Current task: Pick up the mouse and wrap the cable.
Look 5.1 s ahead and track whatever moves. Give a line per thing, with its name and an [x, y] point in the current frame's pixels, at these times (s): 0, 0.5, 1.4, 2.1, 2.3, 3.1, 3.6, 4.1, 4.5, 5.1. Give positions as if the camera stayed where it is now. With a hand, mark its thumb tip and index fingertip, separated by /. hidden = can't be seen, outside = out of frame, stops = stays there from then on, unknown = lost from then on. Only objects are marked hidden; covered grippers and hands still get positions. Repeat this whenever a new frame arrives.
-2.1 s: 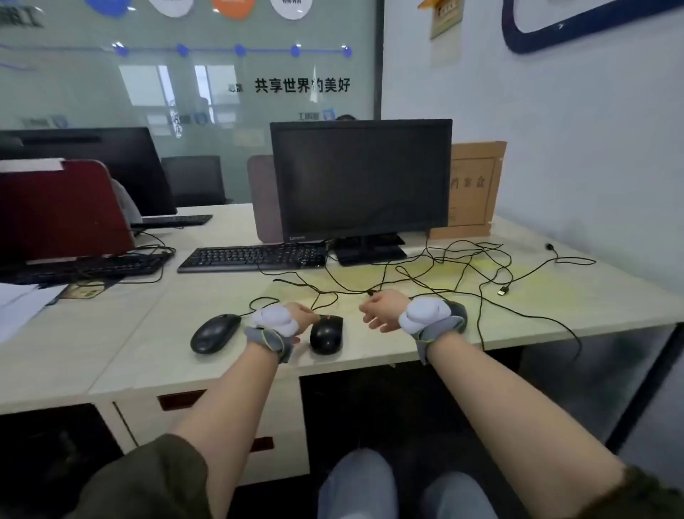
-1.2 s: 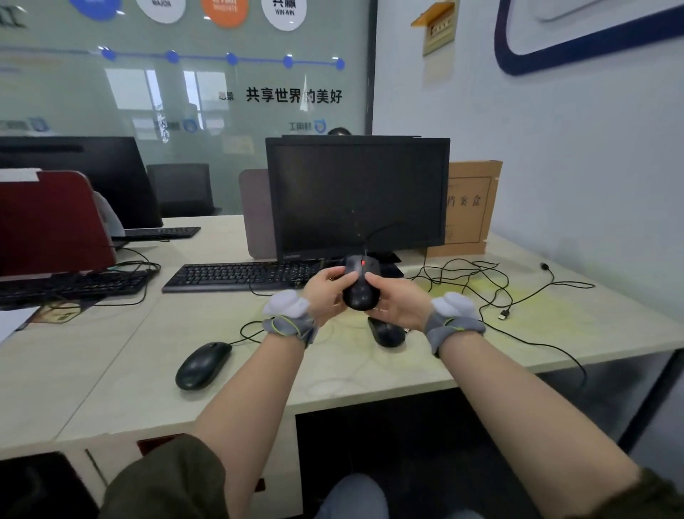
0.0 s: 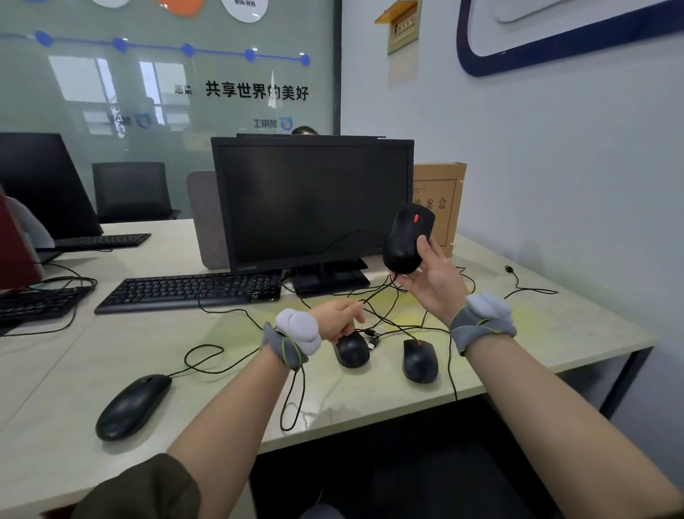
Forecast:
black wired mouse with red wheel: [407, 239] [369, 277] [353, 249] [393, 247] [404, 262] [401, 234] [376, 318] [367, 282] [396, 259] [365, 306]
left hand: [361, 306]/[362, 323] [364, 275]/[360, 278] [349, 257]/[342, 262] [363, 285]/[368, 302] [353, 301]/[348, 319] [377, 298]/[375, 318] [371, 301]/[366, 302] [332, 274]/[334, 292] [381, 297]/[381, 297] [363, 275]/[370, 274]
right hand: [417, 238]/[410, 227] [374, 272]/[367, 272] [381, 267]/[374, 260] [407, 250]/[402, 252] [417, 264]/[414, 257] [414, 243]/[410, 235] [388, 318]/[375, 301] [394, 286]/[378, 264] [410, 262]/[409, 249] [392, 298]/[370, 282]

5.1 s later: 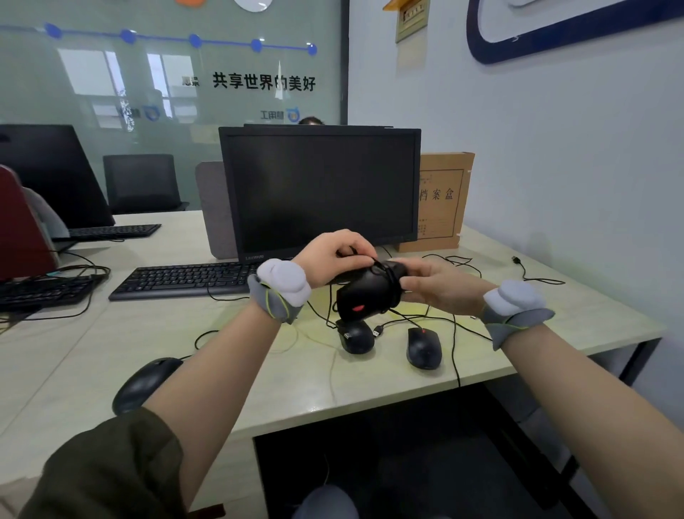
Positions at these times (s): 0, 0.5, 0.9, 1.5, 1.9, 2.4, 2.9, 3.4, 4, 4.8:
black wired mouse with red wheel: [370, 292] [391, 228] [399, 257] [389, 237] [416, 233] [382, 292] [405, 232] [392, 273] [392, 253] [411, 239]
left hand: [368, 261]/[375, 259] [371, 275]/[380, 277] [387, 261]/[387, 267] [361, 247]/[379, 258] [392, 277]/[396, 287] [389, 257]/[391, 253] [382, 266]/[387, 268] [391, 246]/[394, 248] [379, 243]/[395, 224] [381, 290]/[380, 303]
right hand: [396, 284]/[374, 269] [409, 233]/[402, 224] [402, 262]/[398, 243] [414, 241]/[399, 228] [430, 238]/[430, 226] [405, 284]/[388, 268] [419, 235]/[416, 226] [417, 274]/[406, 254] [419, 251]/[399, 244] [428, 244]/[429, 225]

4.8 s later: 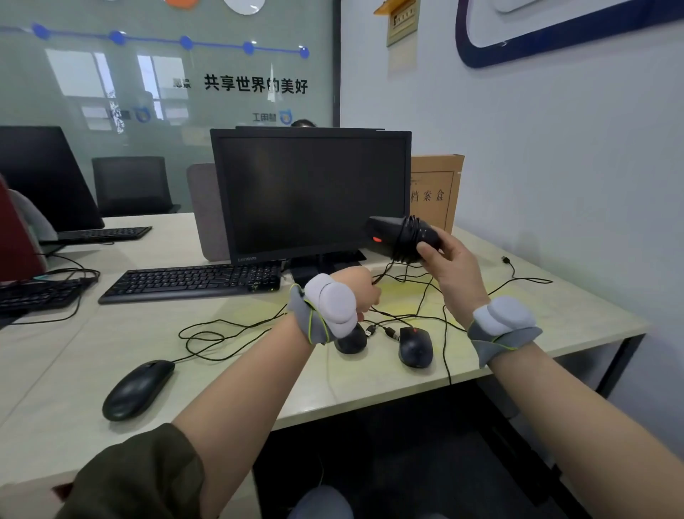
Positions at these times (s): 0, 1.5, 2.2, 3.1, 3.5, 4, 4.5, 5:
black wired mouse with red wheel: [402, 239] [378, 263] [406, 243] [373, 284] [370, 291] [367, 279] [403, 242] [393, 278]
left hand: [373, 289]/[371, 302] [379, 231]/[393, 232] [385, 303]/[384, 312] [378, 251]/[389, 251] [374, 255]/[385, 257] [366, 244]/[380, 242] [372, 290]/[385, 275] [395, 265]/[384, 259]
right hand: [418, 244]/[419, 225] [408, 257]/[386, 244] [421, 249]/[422, 235] [399, 277]/[387, 263] [396, 280]/[384, 268] [400, 270]/[380, 257] [418, 242]/[411, 237] [404, 266]/[394, 263]

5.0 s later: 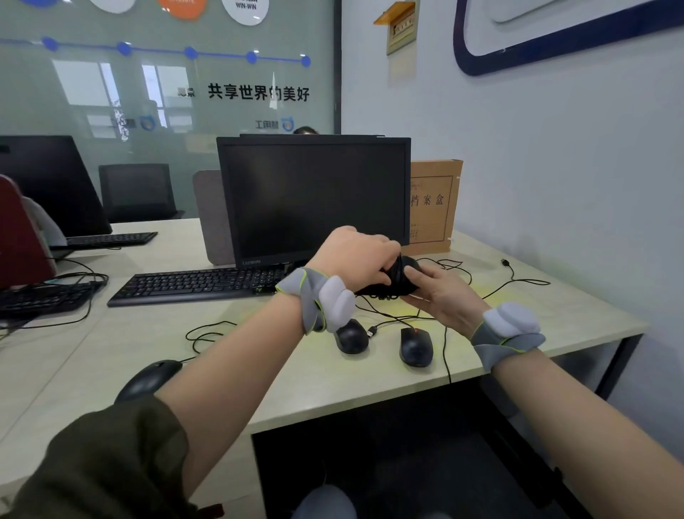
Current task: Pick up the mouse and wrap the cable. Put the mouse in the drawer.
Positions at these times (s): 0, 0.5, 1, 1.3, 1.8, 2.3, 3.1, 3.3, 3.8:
black wired mouse with red wheel: [393, 278] [374, 294] [364, 311] [325, 349] [160, 419] [113, 450] [98, 455] [111, 457] [128, 468]
light wood drawer with red handle: hidden hidden [120, 509] [120, 509] [120, 509] [120, 509] outside outside outside
left hand: [395, 265]/[385, 259] [389, 263]/[389, 240] [376, 281]/[373, 298] [325, 318]/[329, 337] [150, 388]/[166, 392] [92, 417]/[106, 430] [77, 425]/[94, 436] [91, 424]/[113, 427] [121, 431]/[132, 440]
right hand: [404, 267]/[394, 264] [404, 283]/[384, 278] [392, 309]/[376, 301] [349, 338]/[339, 341] [211, 412]/[203, 424] [164, 472]/[148, 473] [174, 470]/[172, 482] [171, 488]/[186, 479] outside/[156, 514]

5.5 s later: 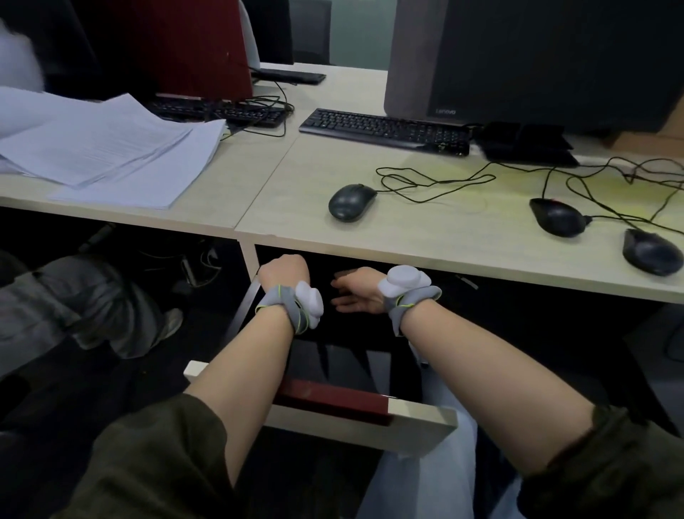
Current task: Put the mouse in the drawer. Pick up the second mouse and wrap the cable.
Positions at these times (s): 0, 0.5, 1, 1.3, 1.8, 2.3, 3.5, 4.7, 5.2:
black wired mouse with red wheel: [558, 217] [558, 217] [558, 217] [560, 217] [563, 216] [544, 179] outside [653, 143] outside
right hand: [328, 285]/[329, 280] [340, 284]/[338, 286] [410, 230]/[402, 240] [508, 197]/[495, 208] [595, 218]/[585, 227] [578, 185]/[560, 192] outside outside outside

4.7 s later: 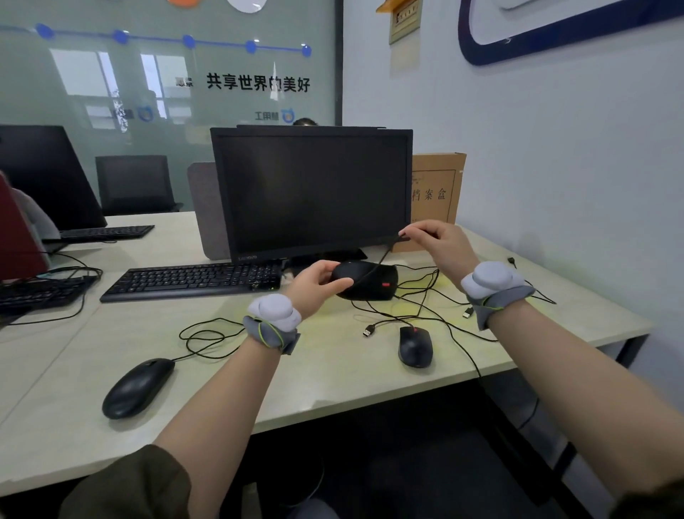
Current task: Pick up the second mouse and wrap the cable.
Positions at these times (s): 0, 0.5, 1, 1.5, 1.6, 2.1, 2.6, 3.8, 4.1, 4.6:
black wired mouse with red wheel: [366, 280] [376, 226] [351, 267] [427, 301] [434, 286] [381, 239] [360, 249] [330, 295] [352, 269] [317, 246]
left hand: [349, 280]/[344, 267] [352, 234]/[352, 224] [348, 260]/[340, 249] [392, 280]/[410, 270] [395, 271]/[411, 260] [360, 245]/[356, 238] [353, 245]/[341, 232] [309, 275]/[321, 275] [318, 262]/[333, 264] [311, 253]/[299, 252]
right hand: [406, 227]/[397, 230] [383, 264]/[378, 280] [362, 280]/[364, 282] [410, 257]/[408, 261] [424, 266]/[416, 262] [375, 297]/[367, 301] [379, 280]/[373, 264] [329, 263]/[328, 263] [361, 262]/[355, 261] [355, 301]/[348, 302]

